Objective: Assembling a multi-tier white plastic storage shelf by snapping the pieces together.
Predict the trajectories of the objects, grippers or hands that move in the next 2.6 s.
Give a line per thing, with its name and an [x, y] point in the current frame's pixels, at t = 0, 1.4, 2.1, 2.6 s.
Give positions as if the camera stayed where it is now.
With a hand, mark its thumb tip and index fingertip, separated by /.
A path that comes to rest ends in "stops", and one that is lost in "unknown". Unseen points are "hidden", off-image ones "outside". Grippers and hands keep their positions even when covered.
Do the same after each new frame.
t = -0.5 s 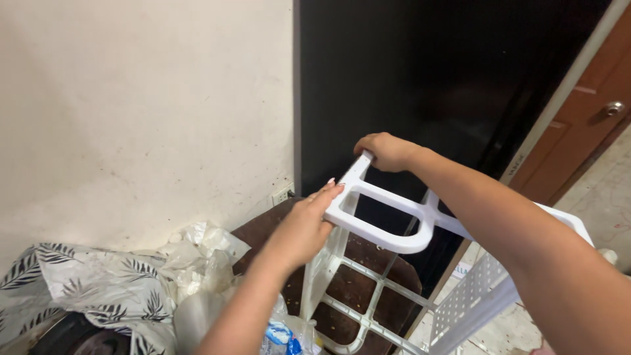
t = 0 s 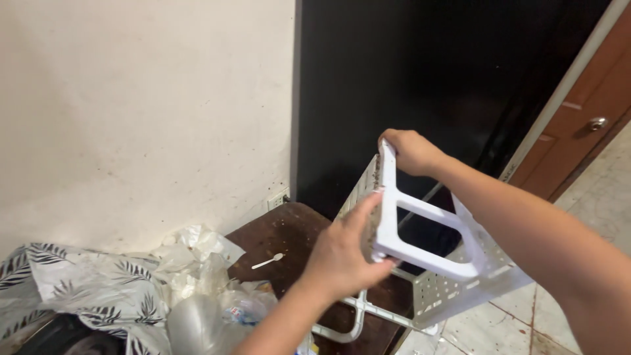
white plastic shelf frame: [456, 225] [491, 260] [462, 221] [467, 192]
dirty white slotted side panel: [357, 202] [386, 282] [345, 250] [322, 230]
left hand: [395, 262]/[381, 188] [410, 185]/[421, 195] [348, 157]/[354, 166] [322, 138]/[330, 146]
right hand: [390, 157]/[382, 146] [426, 178]/[422, 168] [429, 294]/[426, 250] [430, 239]/[420, 218]

